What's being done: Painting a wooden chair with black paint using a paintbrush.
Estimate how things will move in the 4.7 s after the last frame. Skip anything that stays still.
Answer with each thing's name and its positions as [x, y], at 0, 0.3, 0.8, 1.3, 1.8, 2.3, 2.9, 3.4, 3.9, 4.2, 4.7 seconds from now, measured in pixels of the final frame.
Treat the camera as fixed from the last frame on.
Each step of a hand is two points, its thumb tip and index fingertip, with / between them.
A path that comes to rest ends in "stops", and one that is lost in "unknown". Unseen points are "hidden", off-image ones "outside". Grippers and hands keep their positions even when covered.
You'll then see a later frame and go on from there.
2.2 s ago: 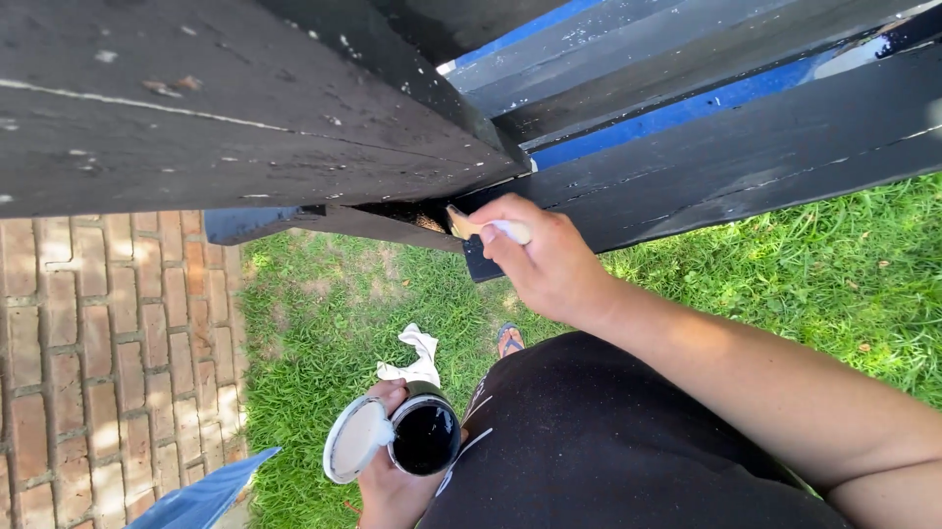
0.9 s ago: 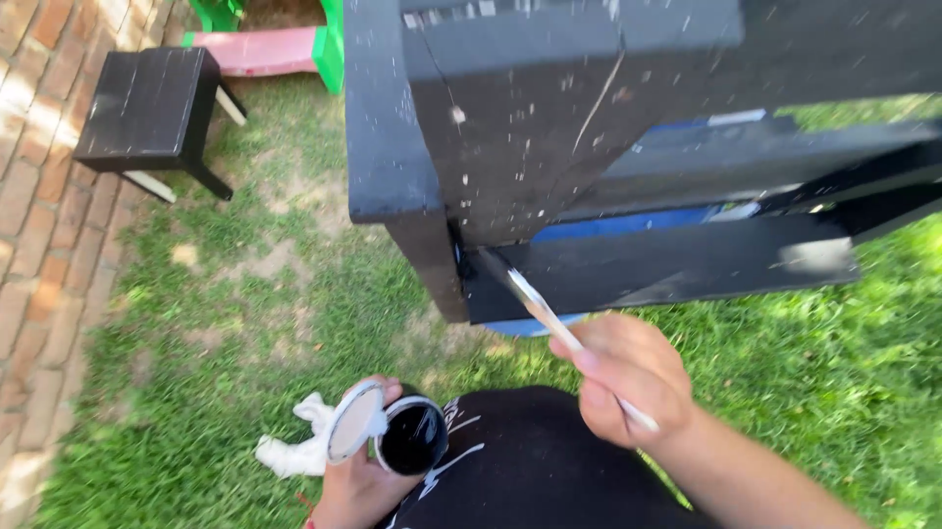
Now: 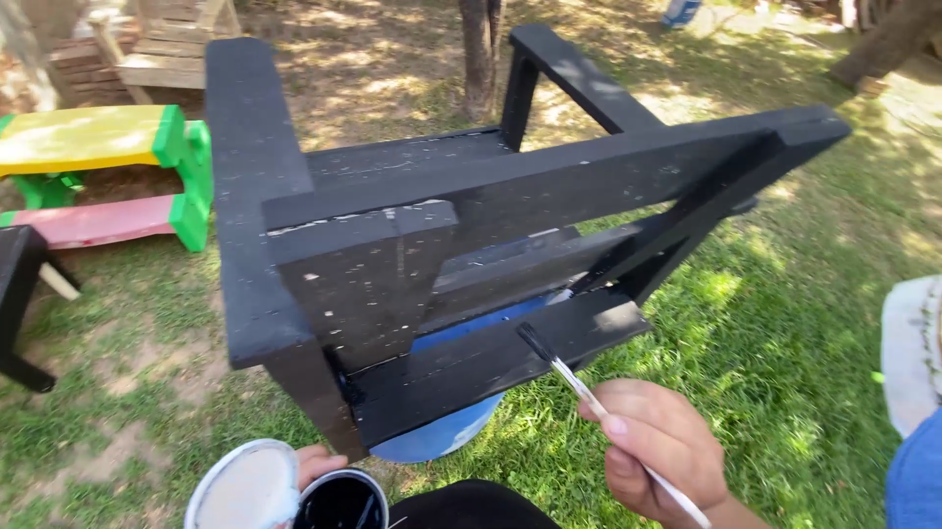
wooden-handled paintbrush: [595, 406] [659, 430] [608, 460] [615, 419] [634, 284] [648, 246] [648, 225] [597, 233] [676, 249] [670, 236] [691, 249]
small can of black paint with white flip lid: [339, 507] [397, 482] [487, 418] [467, 408] [459, 406] [411, 456] [390, 460] [360, 459] [362, 458] [362, 462] [353, 457]
left hand: [310, 491]/[342, 454] [434, 499]/[398, 419] [474, 410]/[467, 371] [492, 420]/[457, 357] [500, 443]/[460, 375] [459, 476]/[412, 408] [439, 482]/[391, 414] [417, 488]/[372, 412] [420, 484]/[376, 410] [382, 458]/[363, 412] [409, 482]/[366, 415]
right hand: [622, 461]/[610, 425] [714, 489]/[673, 445] [615, 476]/[620, 443] [647, 425]/[643, 402] [683, 307]/[676, 282] [665, 284]/[665, 255] [665, 247]/[657, 225] [598, 266]/[600, 253] [683, 262]/[674, 246] [679, 251]/[670, 233] [714, 284]/[696, 259]

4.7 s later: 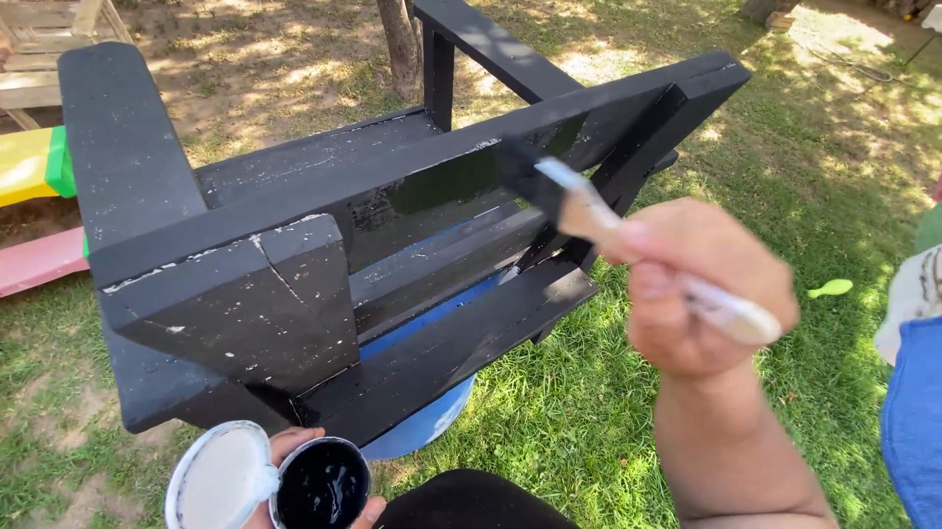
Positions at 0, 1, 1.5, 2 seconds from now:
wooden-handled paintbrush: [611, 235] [604, 178] [509, 240] [653, 199]
right hand: [638, 269]/[617, 245] [611, 211]/[596, 197] [528, 269]/[517, 262] [650, 228]/[641, 215]

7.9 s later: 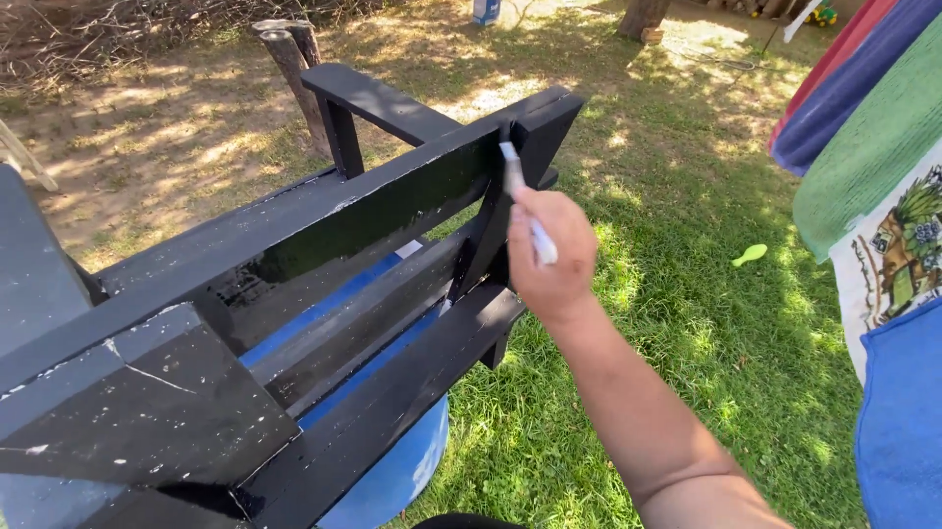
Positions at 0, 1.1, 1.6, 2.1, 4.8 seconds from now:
wooden-handled paintbrush: [518, 188] [388, 185] [415, 210] [521, 129] [365, 359]
right hand: [513, 217]/[502, 206] [391, 150]/[378, 172] [435, 182]/[418, 195] [550, 84]/[526, 117] [382, 370]/[369, 358]

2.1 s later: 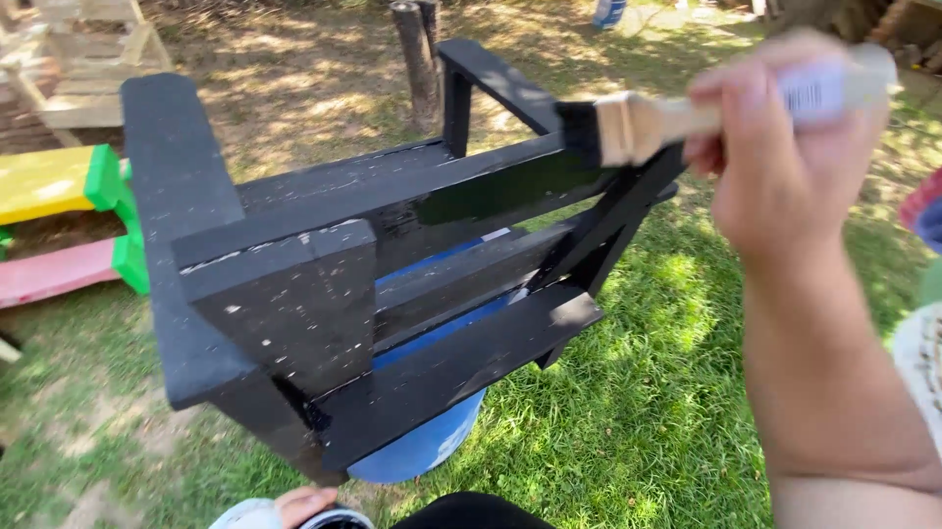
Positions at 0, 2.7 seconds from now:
wooden-handled paintbrush: [692, 118] [485, 304]
small can of black paint with white flip lid: [333, 522] outside
left hand: outside/[342, 490] outside
right hand: [741, 76]/[701, 106] [497, 319]/[489, 304]

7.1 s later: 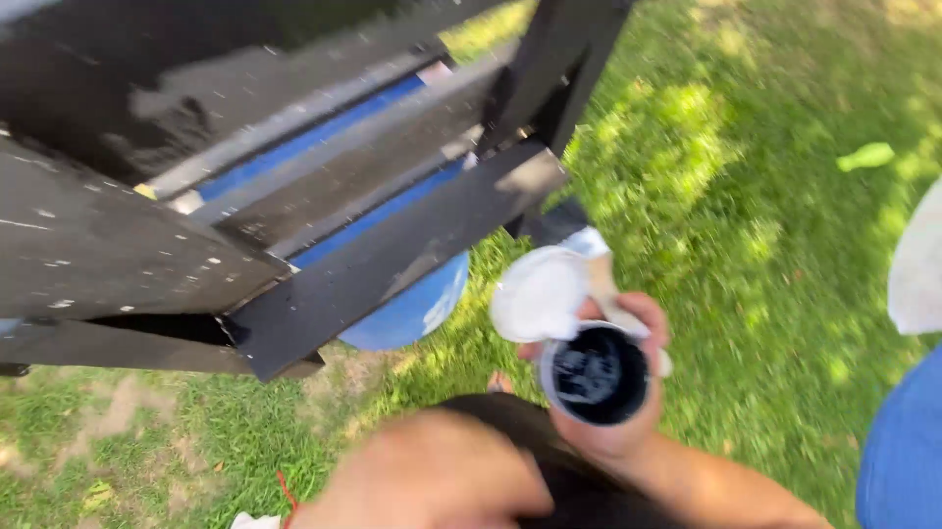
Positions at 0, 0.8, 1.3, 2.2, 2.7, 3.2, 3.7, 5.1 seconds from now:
wooden-handled paintbrush: [603, 287] [601, 261] [727, 189] [619, 261] [595, 247] [611, 77] [455, 153] [516, 84]
small can of black paint with white flip lid: [595, 375] [457, 349] [453, 317] [495, 275] [466, 277] [413, 308] [389, 336] [410, 320]
right hand: [637, 345]/[625, 309] [642, 282]/[610, 262] [766, 224]/[731, 202] [656, 291]/[640, 249] [629, 274]/[624, 238] [647, 137]/[642, 87] [501, 205]/[472, 165] [545, 124]/[521, 96]

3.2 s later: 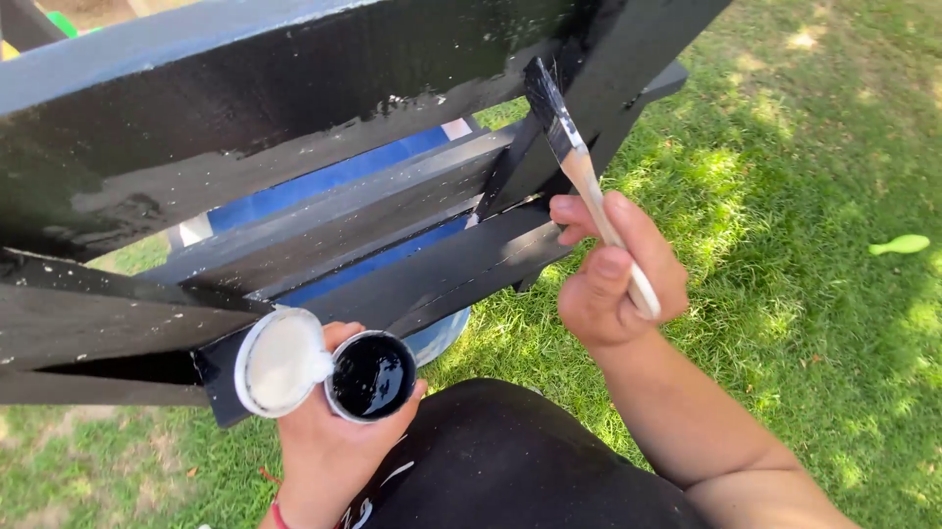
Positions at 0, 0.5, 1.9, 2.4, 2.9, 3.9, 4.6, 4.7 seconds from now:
wooden-handled paintbrush: [589, 188] [407, 250] [483, 185] [503, 160] [501, 197] [548, 166] [598, 160] [530, 158]
small can of black paint with white flip lid: [369, 376] [339, 404] [363, 390] [360, 389] [359, 391] [352, 394] [363, 394] [366, 393]
left hand: [417, 387]/[365, 337] [383, 413]/[335, 363] [406, 402]/[360, 356] [404, 403]/[353, 354] [403, 405]/[349, 353] [400, 408]/[344, 355] [409, 412]/[356, 355] [411, 412]/[357, 355]
right hand: [620, 256]/[620, 203] [448, 310]/[427, 263] [508, 231]/[490, 196] [531, 219]/[512, 184] [534, 247]/[512, 211] [565, 216]/[555, 187] [594, 227]/[588, 192] [539, 203]/[533, 174]

